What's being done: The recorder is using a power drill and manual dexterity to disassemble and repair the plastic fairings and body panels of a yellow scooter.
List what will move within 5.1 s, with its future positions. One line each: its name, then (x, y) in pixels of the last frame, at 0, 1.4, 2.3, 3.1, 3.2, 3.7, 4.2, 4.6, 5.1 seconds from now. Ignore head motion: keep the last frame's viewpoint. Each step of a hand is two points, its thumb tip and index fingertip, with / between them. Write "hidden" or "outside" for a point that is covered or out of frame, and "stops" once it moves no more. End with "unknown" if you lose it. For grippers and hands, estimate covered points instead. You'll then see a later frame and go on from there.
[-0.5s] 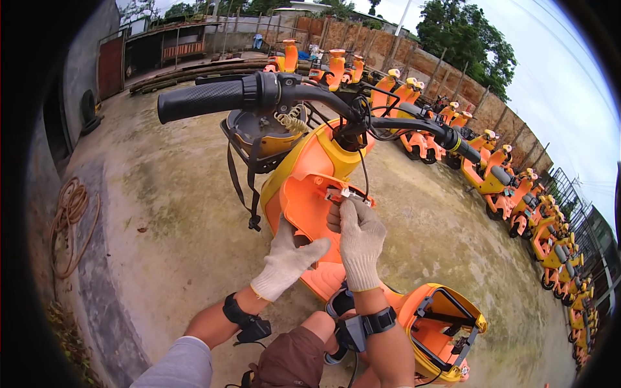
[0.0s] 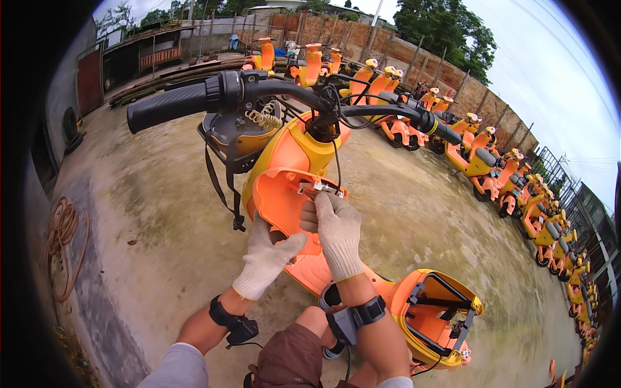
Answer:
orange plastic fairing panel: (285, 202) (265, 187) (289, 201) (288, 197) stops
wire bundle with white connectors: (318, 187) (303, 177) (319, 186) (315, 180) stops
left hand: (301, 235)/(280, 209) (276, 223)/(259, 196) (299, 236)/(278, 202) (297, 228)/(272, 187) (297, 229)/(270, 186) (298, 227)/(266, 183) (295, 228)/(261, 185) stops
right hand: (323, 195)/(310, 203) (301, 193)/(310, 187) (318, 197)/(323, 196) (319, 205)/(316, 194) (315, 201)/(316, 193) (322, 198)/(318, 189) (323, 192)/(325, 189) (318, 195)/(320, 189) (316, 202)/(312, 185)

